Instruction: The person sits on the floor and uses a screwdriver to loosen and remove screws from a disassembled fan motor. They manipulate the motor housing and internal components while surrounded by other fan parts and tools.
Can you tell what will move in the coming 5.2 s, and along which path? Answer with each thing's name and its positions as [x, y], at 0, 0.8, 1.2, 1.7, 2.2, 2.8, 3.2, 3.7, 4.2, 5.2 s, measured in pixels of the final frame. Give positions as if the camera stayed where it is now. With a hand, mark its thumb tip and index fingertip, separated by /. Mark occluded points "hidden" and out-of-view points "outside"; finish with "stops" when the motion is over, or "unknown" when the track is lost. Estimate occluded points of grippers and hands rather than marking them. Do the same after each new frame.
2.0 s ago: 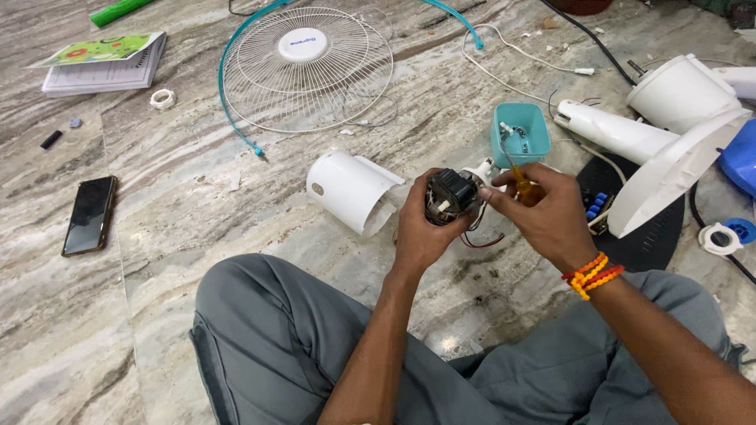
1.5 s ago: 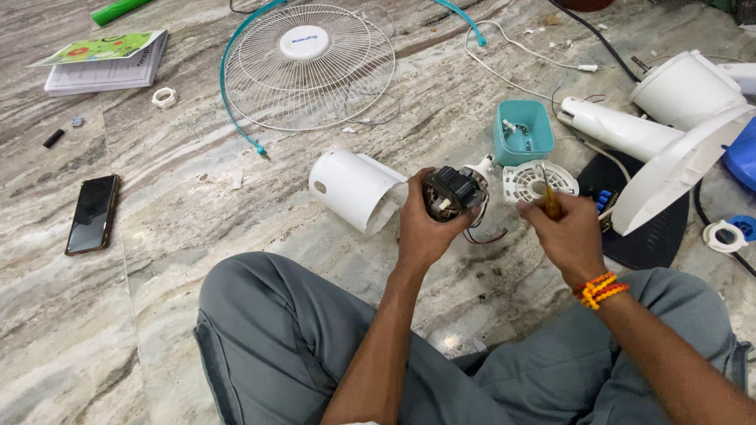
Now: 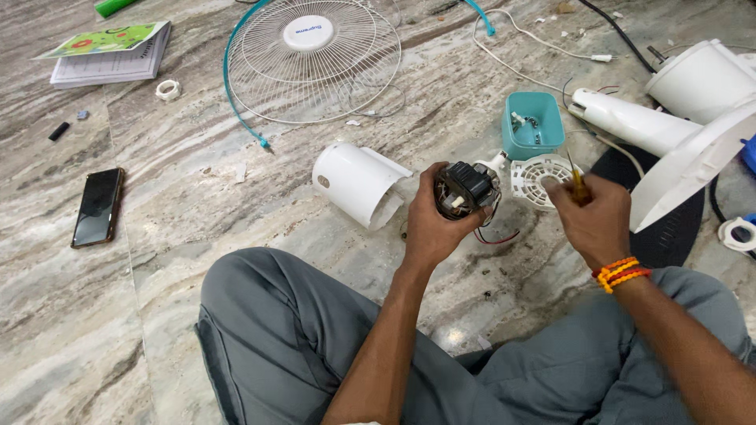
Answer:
yellow-handled screwdriver: [576, 181] [487, 188] [509, 170] [539, 162] [560, 175] [586, 199] [556, 220] [534, 221] [546, 215] [537, 207]
black oscillation gearbox: [468, 182] [463, 183] [471, 173] [491, 170] [511, 178] [537, 198] [519, 227] [505, 223] [500, 212] [500, 212]
left hand: [490, 210]/[449, 165] [488, 211]/[448, 165] [487, 213]/[447, 164] [488, 212]/[446, 165] [489, 211]/[446, 166] [490, 209]/[446, 166] [488, 209]/[442, 166] [488, 210]/[442, 167] [495, 211]/[439, 162] [427, 184]/[431, 187]
right hand: [546, 189]/[559, 200] [475, 207]/[486, 178] [487, 193]/[501, 170] [514, 191]/[514, 156] [534, 201]/[535, 166] [561, 205]/[554, 200] [536, 234]/[537, 222] [517, 236]/[528, 214] [528, 217]/[538, 214] [517, 206]/[513, 217]

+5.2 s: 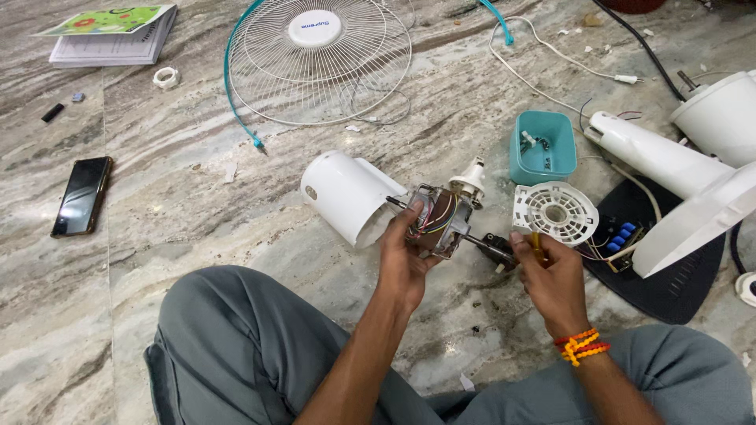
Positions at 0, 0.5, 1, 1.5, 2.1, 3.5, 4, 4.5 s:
metal fan motor: [438, 221] [437, 218] [439, 218] [448, 208] [481, 184] [479, 208] [477, 206] [472, 199]
yellow-handled screwdriver: [535, 242] [518, 237] [519, 239] [530, 235] [544, 230] [503, 238] [505, 240] [540, 250]
left hand: [413, 210]/[421, 208] [393, 201]/[423, 203] [386, 198]/[432, 198] [397, 199]/[424, 193] [451, 211]/[440, 183] [503, 197]/[445, 192] [496, 193]/[466, 206] [485, 221]/[459, 178]
right hand: [513, 239]/[509, 250] [499, 241]/[498, 262] [496, 243]/[494, 261] [508, 238]/[500, 254] [526, 232]/[521, 254] [484, 245]/[484, 259] [487, 240]/[487, 263] [525, 255]/[519, 252]

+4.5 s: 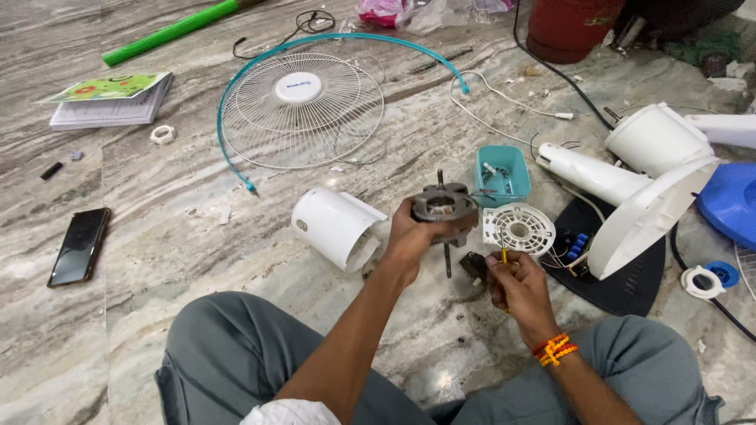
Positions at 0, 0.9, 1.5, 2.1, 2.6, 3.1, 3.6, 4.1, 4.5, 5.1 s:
metal fan motor: [444, 214] [454, 240] [455, 242] [455, 247] [448, 243] [451, 242] [460, 247] [462, 250] [461, 245] [455, 241]
yellow-handled screwdriver: [504, 254] [480, 260] [473, 257] hidden hidden hidden hidden hidden hidden hidden
left hand: [456, 231]/[432, 197] [461, 271]/[437, 213] [464, 277]/[441, 215] [465, 280]/[444, 220] [466, 276]/[435, 216] [467, 268]/[432, 213] [467, 277]/[442, 219] [471, 282]/[446, 221] [470, 278]/[445, 218] [466, 271]/[439, 214]
right hand: [492, 259]/[488, 257] [476, 269]/[475, 259] [473, 266]/[483, 263] [486, 262]/[497, 265] [492, 265]/[502, 264] [486, 260]/[510, 278] [517, 273]/[523, 274] [511, 268]/[522, 267] [496, 268]/[503, 283] [509, 262]/[519, 257]

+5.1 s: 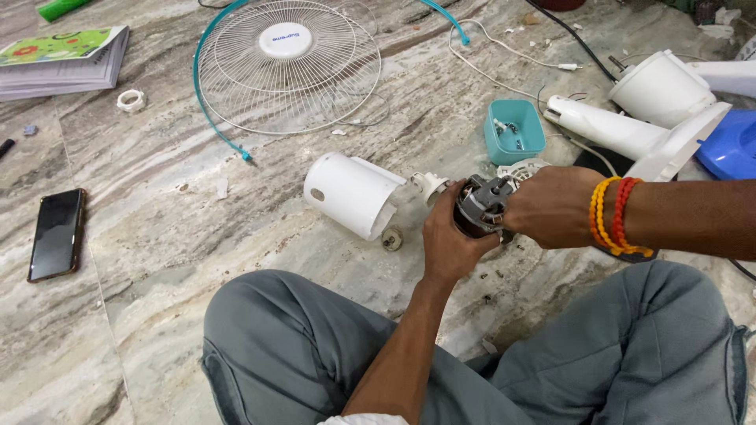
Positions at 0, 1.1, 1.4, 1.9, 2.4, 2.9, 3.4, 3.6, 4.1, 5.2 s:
metal fan motor: [483, 207] [466, 201] [462, 198] [460, 196] [458, 195] [456, 196] [449, 193] [446, 191] [450, 201] [478, 214]
yellow-handled screwdriver: hidden [567, 210] [541, 222] [529, 222] [529, 224] [529, 216] [525, 215] [528, 213] [556, 238] [540, 210]
black oscillation gearbox: [503, 233] [503, 233] [503, 233] [503, 233] [493, 231] [497, 223] [498, 224] [498, 223] [536, 209] [500, 201]
left hand: [497, 235]/[464, 180] [483, 223]/[446, 181] [481, 224]/[445, 178] [477, 223]/[440, 176] [474, 225]/[438, 176] [472, 225]/[437, 177] [468, 217]/[430, 176] [464, 213]/[425, 175] [469, 222]/[428, 186] [490, 240]/[456, 188]
right hand: [539, 223]/[549, 217] [539, 214]/[554, 230] [520, 222]/[517, 231] [504, 223]/[503, 228] [505, 227]/[503, 227] [503, 223]/[503, 222] [504, 221]/[506, 221] [510, 217]/[505, 222] [554, 205]/[551, 217] [527, 184]/[525, 192]

